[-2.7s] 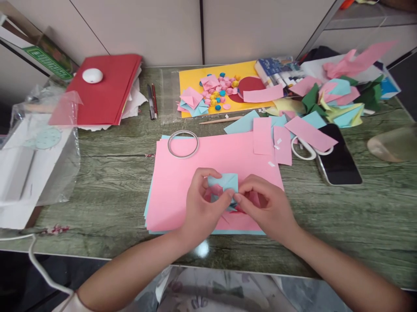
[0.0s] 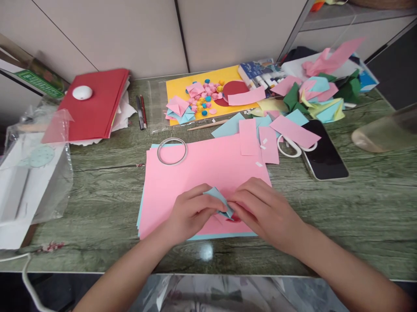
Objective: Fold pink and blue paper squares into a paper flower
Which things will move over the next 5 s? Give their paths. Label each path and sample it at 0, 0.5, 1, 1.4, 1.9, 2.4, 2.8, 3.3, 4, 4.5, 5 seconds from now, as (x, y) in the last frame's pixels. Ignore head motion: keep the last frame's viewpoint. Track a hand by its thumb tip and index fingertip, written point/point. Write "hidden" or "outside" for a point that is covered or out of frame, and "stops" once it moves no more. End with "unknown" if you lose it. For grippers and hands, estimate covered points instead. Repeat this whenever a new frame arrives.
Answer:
pink and blue origami flower: (220, 206) (220, 205) (221, 206) (220, 206) (220, 203) (221, 214) (222, 213) (217, 214) (201, 215) (186, 216) (218, 213)
folded pink paper petal: (178, 105) (178, 105) (178, 105) (178, 105) (178, 105) (178, 105) (178, 105) (178, 105) (178, 105) (172, 97) (235, 193)
left hand: (219, 206)/(226, 213) (216, 206)/(227, 212) (218, 208)/(227, 214) (217, 208)/(226, 214) (217, 201)/(218, 204) (221, 208)/(220, 206) (221, 207)/(225, 203) (215, 203)/(223, 200) (198, 194)/(199, 188) (178, 199)/(181, 192) (209, 204)/(209, 202)
right hand: (234, 203)/(231, 209) (233, 206)/(232, 209) (236, 204)/(232, 208) (235, 204)/(233, 208) (274, 157)/(270, 156) (228, 189)/(234, 200) (229, 194)/(241, 205) (227, 180)/(230, 195) (179, 108)/(182, 99) (178, 101)/(179, 100) (247, 197)/(231, 199)

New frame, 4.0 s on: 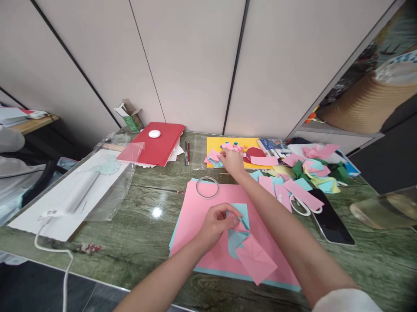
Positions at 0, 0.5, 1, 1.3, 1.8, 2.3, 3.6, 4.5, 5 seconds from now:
pink and blue origami flower: (243, 239) (237, 234) (256, 240) (256, 241) (258, 242) (254, 237) (247, 240) (247, 243) (247, 250)
folded pink paper petal: (214, 155) (220, 151) (265, 230) (265, 228) (266, 236) (266, 231) (260, 223) (258, 227) (255, 228)
left hand: (242, 222)/(241, 218) (234, 220)/(232, 217) (250, 231)/(249, 230) (249, 231)/(249, 229) (251, 234)/(253, 233) (252, 235)/(255, 235) (250, 233)/(249, 223) (248, 230)/(249, 219) (241, 230)/(246, 228)
right hand: (219, 157)/(222, 152) (227, 156)/(226, 155) (277, 231)/(266, 231) (277, 237)/(267, 232) (277, 239)/(270, 237) (278, 241)/(271, 235) (274, 239)/(265, 228) (265, 239)/(261, 234) (267, 233)/(262, 230)

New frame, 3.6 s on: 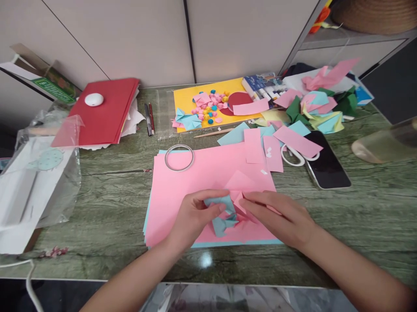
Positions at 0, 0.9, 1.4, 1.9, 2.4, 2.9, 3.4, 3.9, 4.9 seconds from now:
pink and blue origami flower: (223, 216) (224, 219) (225, 225) (231, 225) (234, 223) (234, 217) (228, 213) (228, 217) (235, 223)
left hand: (226, 207)/(227, 195) (224, 203)/(226, 190) (219, 203)/(223, 199) (225, 207)/(230, 204) (227, 212)/(233, 202) (226, 217)/(238, 205) (222, 209)/(231, 195) (226, 208)/(233, 195) (229, 210)/(240, 199)
right hand: (255, 210)/(242, 201) (247, 208)/(239, 206) (250, 200)/(242, 199) (252, 197)/(245, 197) (254, 197)/(247, 198) (256, 198)/(248, 198) (252, 207)/(245, 206) (251, 209)/(243, 210) (250, 214)/(240, 213)

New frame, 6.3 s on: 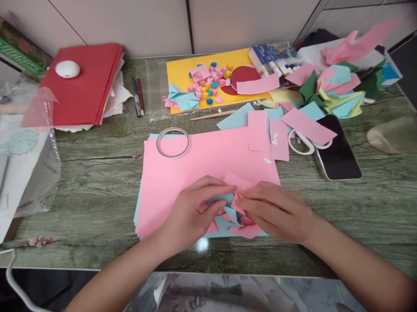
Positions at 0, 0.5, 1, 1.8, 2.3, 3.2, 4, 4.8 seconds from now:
left hand: (222, 202)/(238, 190) (223, 211)/(243, 195) (224, 210)/(244, 193) (224, 205)/(231, 206) (225, 203)/(234, 200) (220, 201)/(232, 208) (222, 202)/(233, 208) (225, 202)/(234, 205)
right hand: (248, 206)/(242, 211) (251, 211)/(243, 215) (249, 206)/(247, 216) (251, 195)/(247, 205) (252, 197)/(243, 204) (251, 199)/(239, 206) (251, 200)/(239, 200) (255, 204)/(247, 209)

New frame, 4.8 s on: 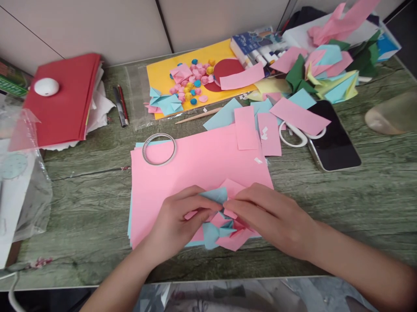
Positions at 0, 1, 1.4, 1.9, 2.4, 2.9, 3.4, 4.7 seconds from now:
folded pink paper petal: (233, 196) (233, 200) (230, 201) (231, 204) (233, 203) (238, 199) (236, 208) (236, 211)
left hand: (212, 210)/(222, 212) (214, 225)/(220, 216) (211, 226)/(225, 216) (213, 223)/(224, 212) (215, 215)/(222, 203) (216, 213)/(223, 201) (215, 226)/(228, 216) (215, 223)/(224, 213)
right hand: (242, 210)/(234, 215) (250, 230)/(228, 221) (255, 234)/(228, 226) (249, 226)/(225, 219) (239, 213)/(229, 210) (245, 214)/(234, 212) (259, 234)/(232, 231) (258, 233)/(235, 229)

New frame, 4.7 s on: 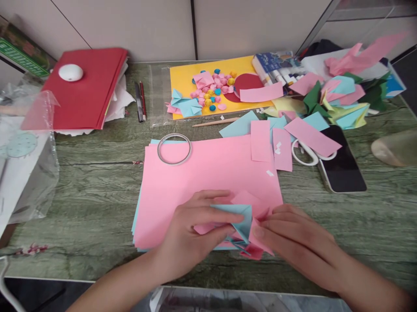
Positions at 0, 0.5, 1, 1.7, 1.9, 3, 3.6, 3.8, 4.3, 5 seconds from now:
pink and blue origami flower: (238, 228) (240, 230) (240, 232) (239, 227) (237, 228) (237, 224) (232, 222) (231, 220) stops
folded pink paper petal: (257, 219) (259, 223) (259, 223) (256, 215) (255, 216) (251, 212) (245, 204) stops
left hand: (234, 229)/(244, 220) (236, 231)/(244, 223) (234, 232)/(243, 229) (232, 231)/(242, 221) (229, 230)/(241, 221) (233, 227)/(239, 215) (229, 218)/(236, 213) (229, 216)/(235, 209) (231, 216)/(237, 208) (233, 216)/(238, 207)
right hand: (281, 244)/(255, 237) (281, 243)/(255, 238) (284, 247)/(256, 241) (275, 242)/(251, 238) (278, 239)/(253, 238) (263, 226)/(248, 225) (258, 216)/(246, 221) (262, 228)/(249, 220) (246, 221)/(246, 224) (246, 212)/(253, 213)

